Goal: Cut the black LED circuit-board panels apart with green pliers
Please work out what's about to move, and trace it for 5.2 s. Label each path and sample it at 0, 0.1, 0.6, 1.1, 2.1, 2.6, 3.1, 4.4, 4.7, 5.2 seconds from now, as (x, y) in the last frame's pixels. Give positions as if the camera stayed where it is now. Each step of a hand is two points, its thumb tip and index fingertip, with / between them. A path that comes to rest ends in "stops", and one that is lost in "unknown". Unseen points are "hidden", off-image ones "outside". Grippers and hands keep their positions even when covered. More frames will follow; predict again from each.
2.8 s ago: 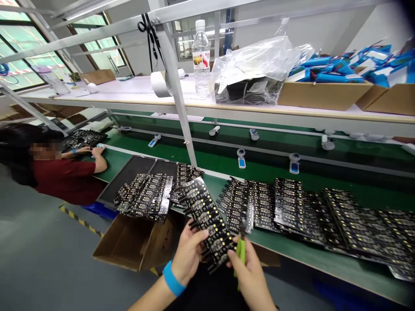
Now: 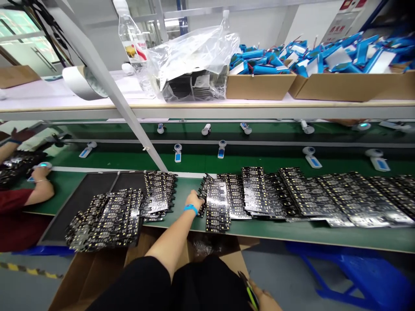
green-handled pliers: (249, 291) (250, 288) (229, 254) (220, 256) (252, 286) (249, 267) (244, 267) (239, 266) (237, 267) (235, 266)
black LED circuit-board panel: (204, 194) (201, 189) (180, 221) (169, 289) (188, 283) (186, 250) (183, 263) (182, 254) (180, 245) (179, 238)
left hand: (201, 198)/(197, 194) (196, 197)/(192, 193) (176, 216)/(173, 206) (161, 280)/(165, 251) (176, 264)/(178, 245) (195, 253)/(189, 244) (204, 263)/(200, 262) (205, 259)/(195, 258) (204, 253)/(192, 254) (204, 243)/(189, 246)
right hand: (257, 300)/(249, 278) (255, 297)/(249, 275) (227, 262)/(228, 242) (219, 267)/(216, 242) (261, 297)/(251, 269) (246, 277)/(246, 251) (240, 277)/(238, 248) (236, 277)/(240, 248) (234, 279)/(238, 251) (233, 277)/(237, 250)

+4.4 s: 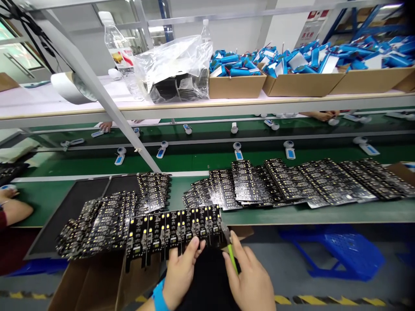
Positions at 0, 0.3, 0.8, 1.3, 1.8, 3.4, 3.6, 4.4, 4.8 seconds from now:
green-handled pliers: (230, 246) (228, 248) (226, 248) (225, 251) (231, 258) hidden (251, 269) (222, 247) (228, 258)
black LED circuit-board panel: (174, 232) (173, 228) (173, 224) (171, 225) (175, 225) (160, 193) stops
black LED circuit-board panel: (193, 200) (193, 200) (193, 200) (193, 200) (193, 200) hidden (190, 206) (178, 268) (176, 265)
left hand: (198, 241)/(189, 243) (197, 236)/(187, 240) (197, 230)/(183, 235) (194, 230)/(184, 231) (194, 234)/(184, 238) unknown
right hand: (227, 256)/(230, 232) (225, 258)/(228, 234) (225, 257)/(227, 234) (225, 259)/(225, 236) (230, 269)/(228, 245) unknown

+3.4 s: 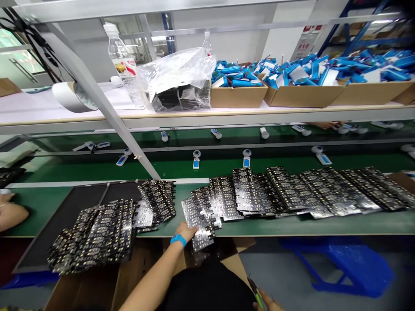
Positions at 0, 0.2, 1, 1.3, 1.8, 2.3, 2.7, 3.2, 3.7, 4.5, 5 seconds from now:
green-handled pliers: hidden (254, 284) (224, 264) (231, 275) (242, 268) (227, 254) (228, 260) (232, 268) (241, 269) (253, 288) (250, 270)
black LED circuit-board panel: hidden (191, 215) (178, 288) (176, 285) (159, 230) (171, 264) (169, 271) (167, 270) (155, 240) (151, 205) (151, 205)
black LED circuit-board panel: (207, 208) (207, 208) (207, 208) (207, 208) (207, 208) (207, 208) (207, 208) (207, 208) (207, 208) (200, 213) (196, 235)

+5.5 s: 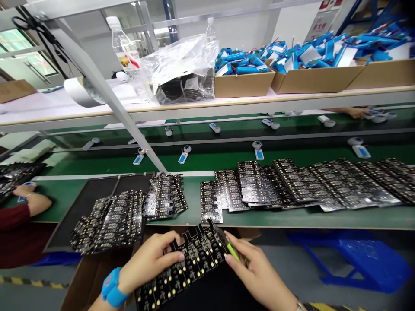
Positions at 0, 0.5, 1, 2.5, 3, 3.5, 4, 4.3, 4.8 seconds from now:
green-handled pliers: (228, 245) (233, 261) (241, 256) (232, 236) (234, 242) (249, 267) (252, 272) (251, 270) (251, 266)
black LED circuit-board panel: (182, 269) (174, 273) (172, 222) (176, 226) (174, 227) (154, 206) (157, 192) stops
left hand: (185, 255)/(178, 252) (180, 253)/(176, 254) (163, 219)/(163, 210) (197, 241)/(192, 242) (194, 239)/(186, 246) (157, 211)/(157, 213) (178, 192)/(175, 190) (208, 203)/(204, 201) (211, 198)/(209, 196)
right hand: (230, 255)/(224, 232) (229, 270)/(223, 245) (246, 263)/(241, 245) (227, 243)/(228, 223) (233, 252)/(235, 233) (252, 271)/(249, 258) (255, 275)/(252, 261) (257, 278)/(252, 261) (255, 271)/(250, 256)

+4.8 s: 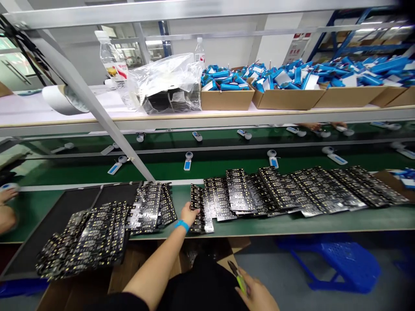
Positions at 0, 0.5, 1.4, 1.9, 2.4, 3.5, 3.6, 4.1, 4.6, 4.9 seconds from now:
green-handled pliers: (239, 278) (217, 255) (226, 275) (213, 254) hidden (219, 258) (222, 261) (229, 272) (233, 279) (236, 275)
black LED circuit-board panel: (196, 209) (158, 277) (150, 282) (149, 236) (160, 250) (152, 252) (145, 243) (145, 207) stops
black LED circuit-board panel: (207, 211) (207, 211) (207, 211) (207, 211) (207, 211) (207, 211) (207, 211) (207, 211) (203, 212) (190, 210)
left hand: (199, 208)/(197, 205) (159, 286)/(175, 249) (154, 295)/(170, 258) (158, 243)/(165, 249) (169, 259)/(185, 274) (165, 259)/(172, 273) (156, 254)/(156, 259) (138, 200)/(134, 197) (203, 214)/(197, 208) (189, 211)/(183, 204)
right hand: (242, 284)/(238, 267) (217, 265)/(214, 240) (232, 285)/(224, 263) (209, 263)/(211, 243) unknown

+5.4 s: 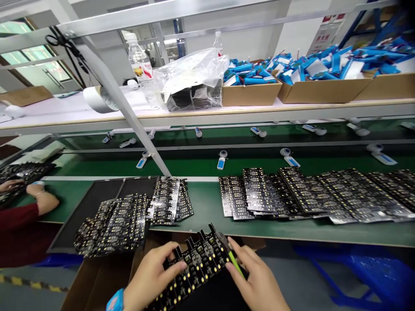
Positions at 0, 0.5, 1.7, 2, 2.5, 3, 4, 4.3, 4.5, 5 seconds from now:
green-handled pliers: (230, 253) (231, 269) (240, 264) (240, 264) (240, 270) (242, 276) (222, 250) (236, 255) (227, 255) (227, 253)
black LED circuit-board panel: (188, 272) (174, 278) (189, 276) (188, 273) (186, 274) (188, 275) (185, 283) (175, 274) (177, 274) (186, 276)
left hand: (184, 263)/(181, 251) (180, 268)/(177, 257) (186, 265)/(182, 257) (186, 264)/(183, 256) (186, 264)/(183, 254) (186, 262)/(182, 253) (181, 269)/(178, 259) (173, 259)/(171, 247) (172, 260)/(169, 247) (178, 261)/(175, 248)
right hand: (231, 262)/(228, 237) (232, 280)/(225, 253) (242, 278)/(235, 252) (242, 276)/(235, 250) (240, 283)/(234, 257) (246, 285)/(239, 261) (239, 270)/(226, 246) (238, 261)/(235, 243) (230, 265)/(225, 242) (230, 262)/(226, 241)

